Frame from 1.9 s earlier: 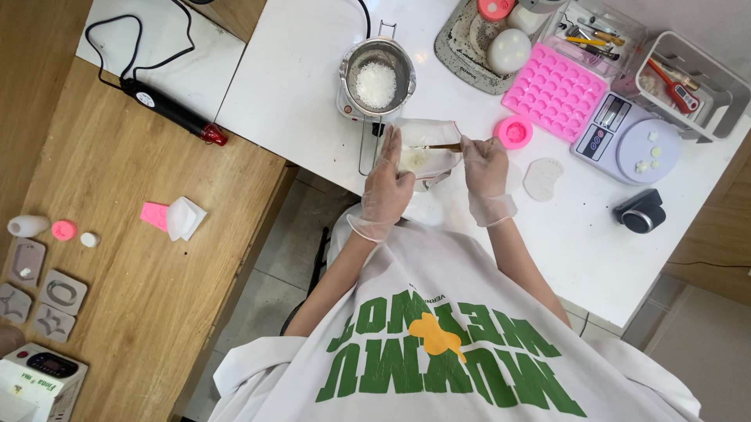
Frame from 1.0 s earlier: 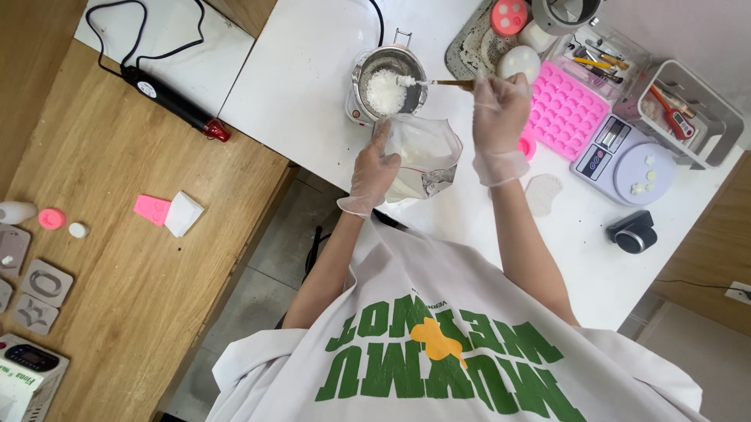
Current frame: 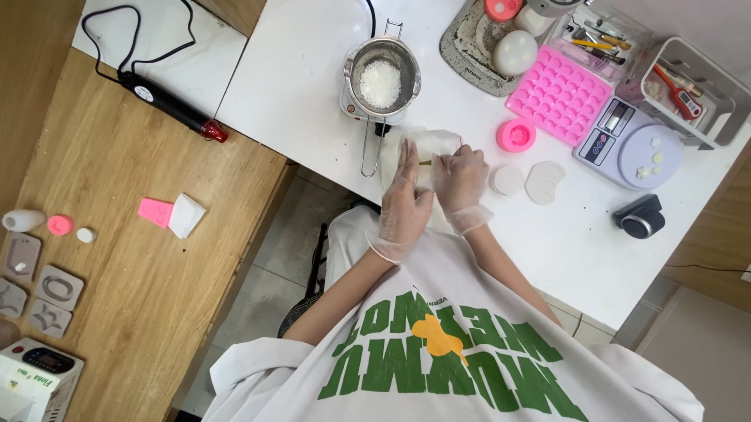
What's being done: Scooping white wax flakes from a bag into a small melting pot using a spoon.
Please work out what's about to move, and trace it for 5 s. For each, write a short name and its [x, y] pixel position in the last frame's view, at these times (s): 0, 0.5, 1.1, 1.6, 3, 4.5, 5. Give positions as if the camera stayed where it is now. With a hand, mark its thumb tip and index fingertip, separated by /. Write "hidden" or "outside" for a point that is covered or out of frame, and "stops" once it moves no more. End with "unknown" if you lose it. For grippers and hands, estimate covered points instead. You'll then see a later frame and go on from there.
long gold spoon: [427, 163] [432, 156] [447, 146] [441, 92] [431, 177] [433, 80] [430, 96]
left hand: [424, 193]/[415, 139] [418, 188]/[409, 136] [389, 162]/[376, 116] [392, 163]/[382, 123] [427, 206]/[428, 159] [397, 156]/[394, 119] [406, 163]/[396, 120]
right hand: [436, 160]/[441, 166] [451, 154]/[451, 164] [474, 143]/[467, 151] [478, 80]/[469, 101] [438, 178]/[442, 181] [477, 72]/[475, 101] [457, 94]/[460, 107]

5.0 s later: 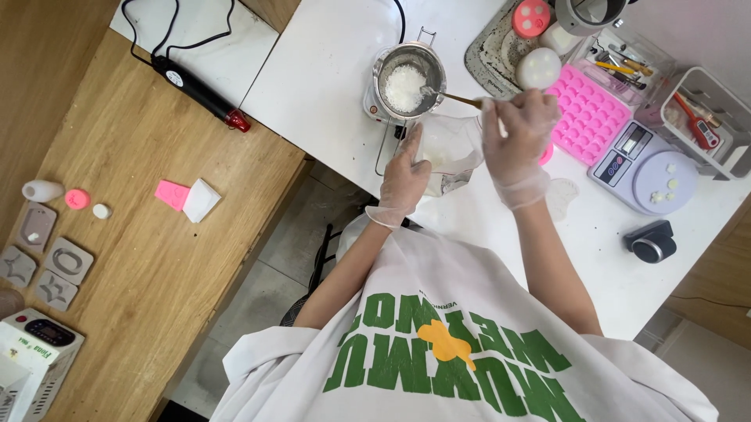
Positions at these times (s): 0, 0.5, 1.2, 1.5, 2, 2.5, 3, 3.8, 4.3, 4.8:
clear zip bag of wax flakes: [446, 155] [444, 165] [445, 172] [444, 162] [436, 157] [433, 158] [440, 153] [440, 166] [442, 163] [435, 160]
long gold spoon: [458, 98] [451, 164] [453, 164] [467, 158] [469, 118] [429, 84] [458, 162] [450, 167] [466, 159] [475, 134]
left hand: [427, 164]/[420, 121] [433, 197]/[430, 148] [435, 198]/[437, 149] [417, 177]/[418, 127] [411, 155]/[407, 114] [416, 155]/[414, 114] [426, 182]/[422, 132] [439, 202]/[444, 158] [424, 189]/[425, 139] [408, 159]/[405, 122]
right hand: [486, 99]/[488, 111] [459, 169]/[462, 177] [469, 163]/[467, 176] [498, 160]/[488, 167] [506, 117]/[498, 135] [440, 89]/[450, 98] [479, 158]/[483, 167] [458, 162]/[459, 169] [492, 159]/[486, 167] [520, 130]/[511, 138]

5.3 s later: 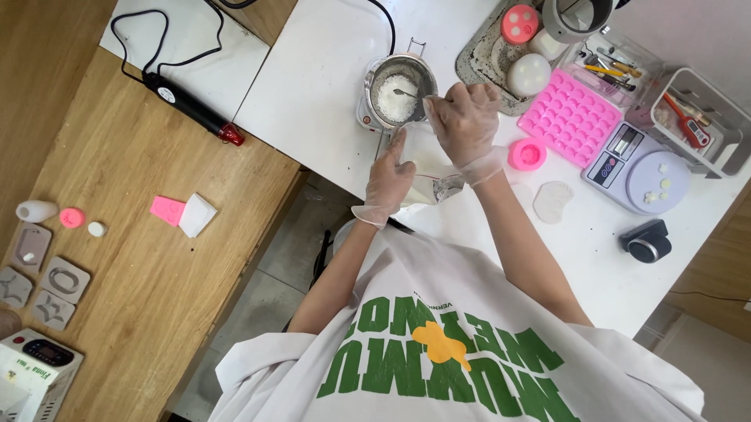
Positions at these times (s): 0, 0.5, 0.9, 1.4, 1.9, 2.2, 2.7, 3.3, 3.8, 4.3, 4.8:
long gold spoon: [419, 96] [459, 178] [438, 172] [460, 168] [479, 149] [464, 85] [458, 104] [451, 181] [452, 178] [473, 164] [480, 110]
left hand: [411, 166]/[405, 127] [423, 199]/[419, 149] [430, 209]/[430, 164] [426, 198]/[425, 149] [413, 168]/[405, 129] [413, 162]/[409, 130] [417, 168]/[408, 126] [444, 212]/[445, 165] [443, 208]/[444, 164] [427, 190]/[421, 140] [412, 155]/[403, 118]
right hand: [424, 96]/[436, 106] [478, 174]/[482, 183] [454, 165]/[458, 175] [487, 166]/[486, 179] [523, 146]/[521, 162] [506, 80]/[493, 101] [496, 98]/[495, 113] [463, 177]/[468, 182] [466, 169]/[472, 180] [504, 157]/[499, 171] [532, 102]/[523, 123]

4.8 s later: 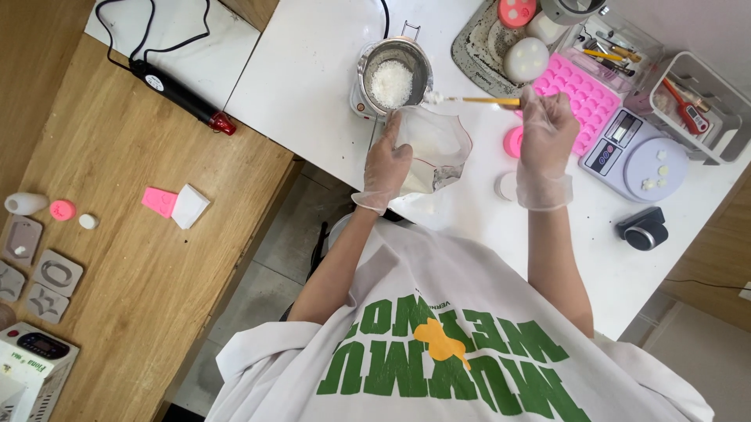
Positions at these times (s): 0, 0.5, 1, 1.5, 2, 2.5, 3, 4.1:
long gold spoon: [476, 100] [430, 78] [449, 167] [443, 165] [468, 154] [480, 131] [422, 79] [490, 132]
left hand: [407, 147]/[397, 108] [409, 155]/[403, 115] [432, 195]/[424, 142] [437, 199]/[437, 149] [423, 177]/[418, 125] [415, 153]/[409, 113] [415, 160]/[411, 116] [420, 181]/[419, 171]
right hand: [529, 91]/[520, 112] [445, 75]/[451, 83] [467, 170]/[468, 179] [457, 162]/[456, 174] [501, 151]/[495, 162] [520, 125]/[511, 142] [425, 81]/[437, 89] [536, 136]/[527, 156]

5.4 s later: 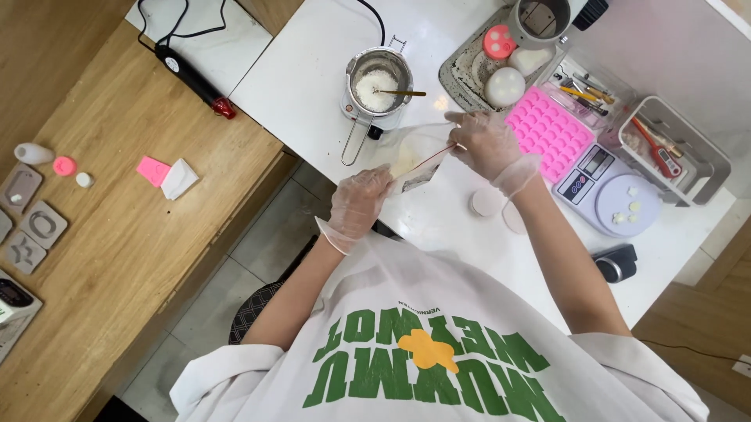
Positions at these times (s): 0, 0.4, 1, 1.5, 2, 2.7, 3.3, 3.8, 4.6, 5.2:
clear zip bag of wax flakes: [411, 158] [428, 184] [434, 189] [428, 177] [422, 184] [427, 177] [426, 163] [425, 169] [423, 177] [427, 179]
left hand: [394, 181]/[387, 182] [387, 181]/[385, 181] [419, 213]/[385, 151] [411, 192]/[399, 181] [415, 171]/[407, 172] [407, 149]/[404, 142] [416, 175]/[410, 170] [416, 162]/[413, 165] [422, 144]/[416, 144] [403, 145]/[401, 143]
right hand: [451, 149]/[455, 145] [474, 182]/[484, 169] [468, 210]/[470, 162] [434, 216]/[444, 177] [448, 173]/[453, 170] [476, 137]/[475, 135] [448, 188]/[444, 160] [449, 160]/[443, 157] [476, 132]/[473, 132] [485, 133]/[482, 134]

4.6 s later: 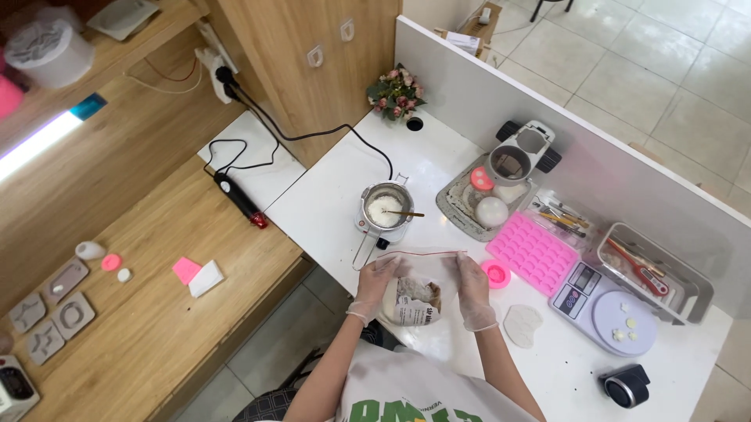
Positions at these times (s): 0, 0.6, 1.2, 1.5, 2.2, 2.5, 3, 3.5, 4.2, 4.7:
left hand: [410, 259]/[407, 260] [394, 260]/[393, 259] [394, 257]/[392, 255] [393, 255]/[388, 249] [391, 262]/[391, 264] [390, 262]/[389, 266] [385, 257]/[385, 260] [385, 259]/[383, 261] [384, 260]/[384, 255] [396, 259]/[401, 256]
right hand: [459, 254]/[457, 254] [466, 254]/[464, 255] [445, 252]/[450, 251] [451, 252]/[450, 251] [413, 261]/[413, 256] [405, 264]/[405, 257] [455, 204]/[456, 178] [659, 277]/[673, 276] [450, 262]/[450, 253] [442, 265]/[442, 256]

